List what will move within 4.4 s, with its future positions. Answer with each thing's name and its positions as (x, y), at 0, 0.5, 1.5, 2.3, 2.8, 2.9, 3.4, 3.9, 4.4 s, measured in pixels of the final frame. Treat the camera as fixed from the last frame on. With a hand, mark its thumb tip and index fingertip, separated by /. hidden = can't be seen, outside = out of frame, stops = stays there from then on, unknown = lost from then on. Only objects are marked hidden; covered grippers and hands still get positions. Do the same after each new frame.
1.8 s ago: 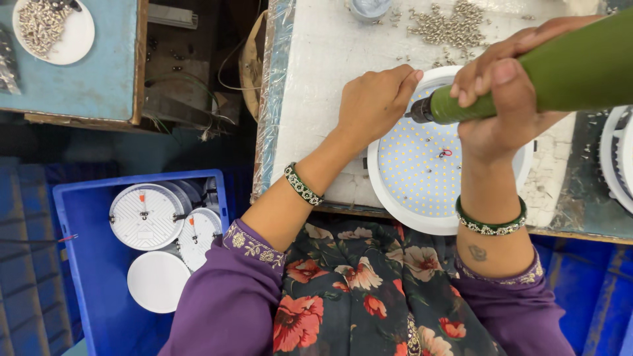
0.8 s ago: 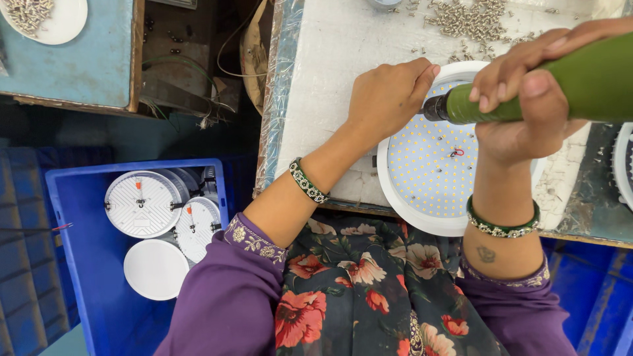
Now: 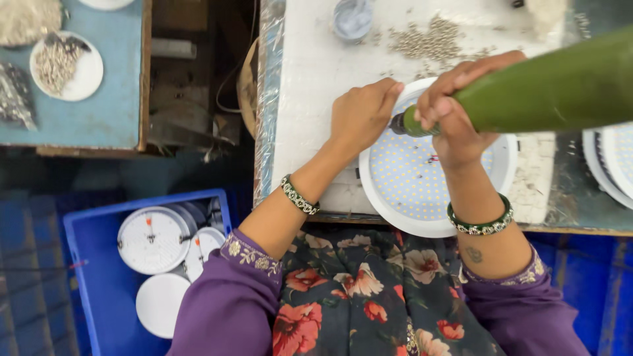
green electric screwdriver: (529, 95) outside outside outside outside outside outside outside outside
round white LED light panel: (437, 157) (429, 156) stops
left hand: (400, 85)/(395, 98) (385, 83)/(383, 89) (376, 92)/(375, 96) (376, 90)/(375, 94) (378, 91)/(377, 95) stops
right hand: (442, 91)/(473, 75) outside (559, 63)/(574, 56) (588, 60)/(602, 59) (585, 65)/(599, 60) (581, 65)/(589, 65) (585, 91)/(613, 89) (606, 89)/(631, 81) (593, 143)/(622, 141)

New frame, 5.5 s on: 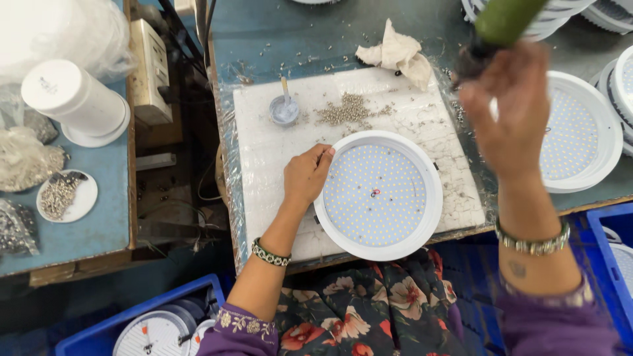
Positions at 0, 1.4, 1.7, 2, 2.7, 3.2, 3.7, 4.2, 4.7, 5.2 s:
round white LED light panel: (378, 195) (428, 19) outside outside stops
round white LED light panel: (571, 131) (571, 131) (571, 131) (571, 131) (547, 130) (487, 159) (383, 198) stops
left hand: (330, 150)/(331, 151) (343, 169)/(340, 166) (343, 177)/(338, 174) (333, 174)/(328, 172) (325, 157)/(322, 154) (329, 149)/(327, 148) (314, 183)/(309, 170) (337, 193)/(323, 187) (337, 191)/(315, 190) (341, 182)/(316, 188)
right hand: (465, 97)/(494, 62) (418, 36)/(442, 32) (416, 31)/(434, 29) (459, 92)/(465, 79) (504, 163)/(536, 164) (489, 203)/(513, 201) (405, 259)/(420, 229) (399, 254)/(401, 220) (406, 254)/(399, 230) (403, 256)/(397, 228)

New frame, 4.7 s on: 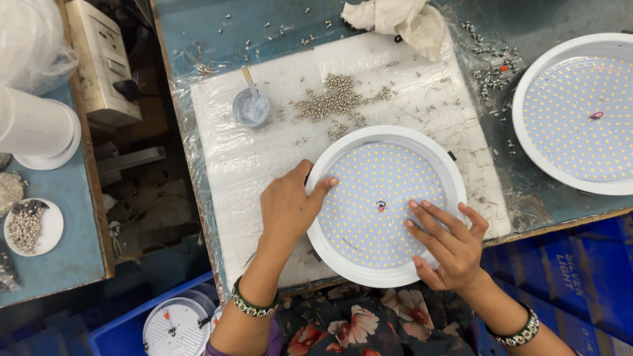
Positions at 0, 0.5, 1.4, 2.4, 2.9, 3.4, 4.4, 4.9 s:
round white LED light panel: (385, 206) (386, 199) (382, 201) (370, 192) (365, 189) (373, 184) (388, 207) (381, 211)
left hand: (336, 179)/(312, 178) (340, 168)/(314, 175) (375, 248)/(353, 195) (356, 225)/(345, 185) (353, 217)/(343, 182) (359, 213)/(348, 179) (396, 262)/(426, 215) (391, 265)/(418, 215)
right hand: (416, 252)/(409, 220) (412, 255)/(407, 218) (401, 243)/(412, 191) unknown

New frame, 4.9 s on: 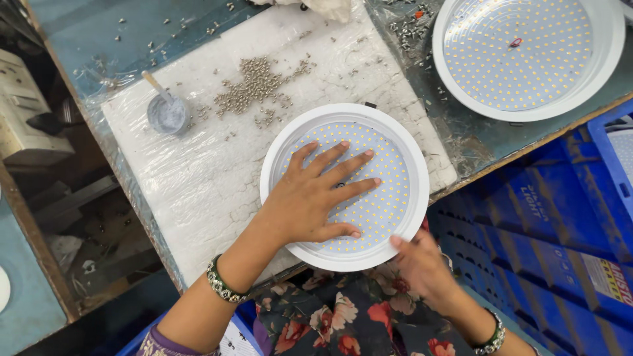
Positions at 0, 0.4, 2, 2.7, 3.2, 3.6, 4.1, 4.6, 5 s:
round white LED light panel: (344, 187) (347, 178) (349, 125) (356, 178) (351, 187) stops
left hand: (362, 237)/(377, 182) (363, 231)/(378, 177) (392, 159)/(390, 103) (377, 228)/(375, 154) (356, 242)/(376, 170) (348, 243)/(378, 176) (345, 245)/(380, 177) (341, 244)/(383, 175) (342, 241)/(382, 169)
right hand: (396, 236)/(384, 219) (429, 176)/(409, 163) (362, 136)/(355, 123) (437, 186)/(414, 177) (433, 197)/(408, 191) (431, 202)/(409, 190) (432, 203)/(409, 192) (432, 203)/(411, 191) (429, 199)/(409, 189)

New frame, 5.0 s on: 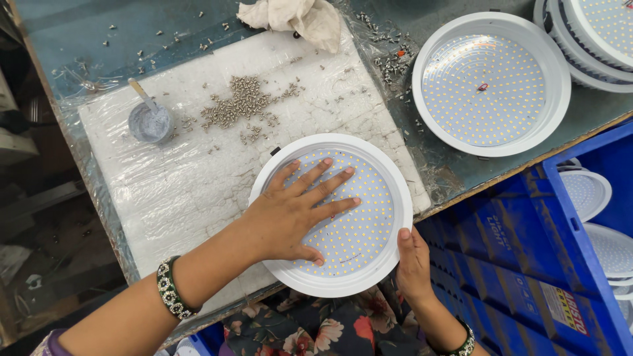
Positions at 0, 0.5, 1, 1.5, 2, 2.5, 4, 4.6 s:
round white LED light panel: (330, 215) (334, 207) (337, 200) (335, 197) (278, 246) (285, 213) (294, 207) (293, 208)
left hand: (318, 271)/(361, 201) (318, 258)/(358, 191) (280, 187)/(266, 166) (272, 208)/(260, 190) (211, 293)/(178, 264) (246, 224)/(220, 204) (286, 196)/(280, 173) (249, 95)/(260, 90)
right hand: (405, 231)/(386, 219) (408, 213)/(388, 210) (412, 192)/(394, 187) (416, 172)/(402, 175) (382, 184)/(361, 185) (375, 197)/(381, 166) (344, 220)/(332, 200) (341, 226)/(331, 205)

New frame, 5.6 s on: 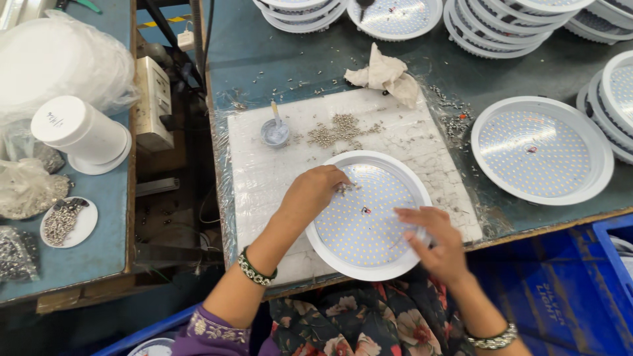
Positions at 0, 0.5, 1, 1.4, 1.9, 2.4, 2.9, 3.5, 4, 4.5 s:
green electric screwdriver: (364, 5) (418, 37) (479, 73) (533, 104) (515, 112) (535, 127) (518, 120) (501, 118) (486, 120) (465, 120)
left hand: (340, 184)/(347, 182) (347, 192)/(352, 187) (347, 189)/(349, 185) (314, 147)/(319, 146) (344, 172)/(344, 169) (355, 179)/(357, 180) (377, 203)/(374, 199) (384, 210)/(383, 207) (384, 210)/(385, 207) (371, 202)/(369, 196)

